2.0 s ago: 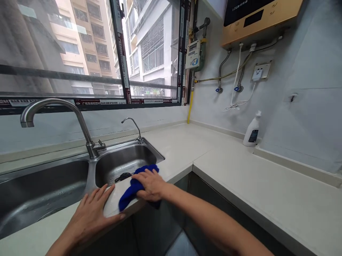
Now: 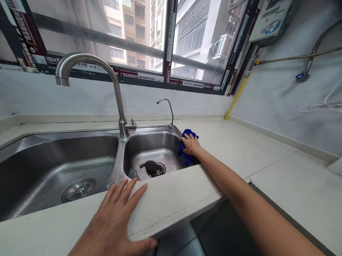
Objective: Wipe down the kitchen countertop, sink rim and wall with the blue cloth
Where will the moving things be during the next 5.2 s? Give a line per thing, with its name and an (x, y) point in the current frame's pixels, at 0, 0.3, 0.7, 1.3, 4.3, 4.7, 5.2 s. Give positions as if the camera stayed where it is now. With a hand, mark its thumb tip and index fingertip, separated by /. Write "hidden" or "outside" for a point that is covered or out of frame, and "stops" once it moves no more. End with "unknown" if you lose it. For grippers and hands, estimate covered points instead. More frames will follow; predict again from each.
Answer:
blue cloth: (188, 146) (195, 149) (225, 160) (254, 174) hidden hidden hidden
left hand: (148, 239)/(144, 187) (151, 233)/(141, 184) (153, 228)/(143, 182) (154, 218)/(143, 179) outside outside unknown
right hand: (184, 150)/(180, 141) (192, 154)/(189, 142) (228, 161)/(224, 152) (249, 169)/(251, 161) unknown

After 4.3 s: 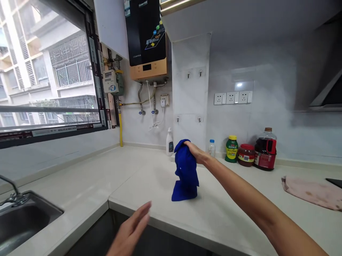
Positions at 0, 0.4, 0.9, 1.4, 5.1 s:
blue cloth: (185, 171) (183, 180) (173, 185) (171, 138) (256, 245)
left hand: (143, 217)/(147, 205) (174, 181)/(174, 182) (172, 180)/(164, 174) (158, 135)/(153, 135) outside
right hand: (182, 143)/(182, 149) (181, 154)/(183, 161) (186, 161)/(186, 163) (185, 121)/(182, 122) outside/(249, 227)

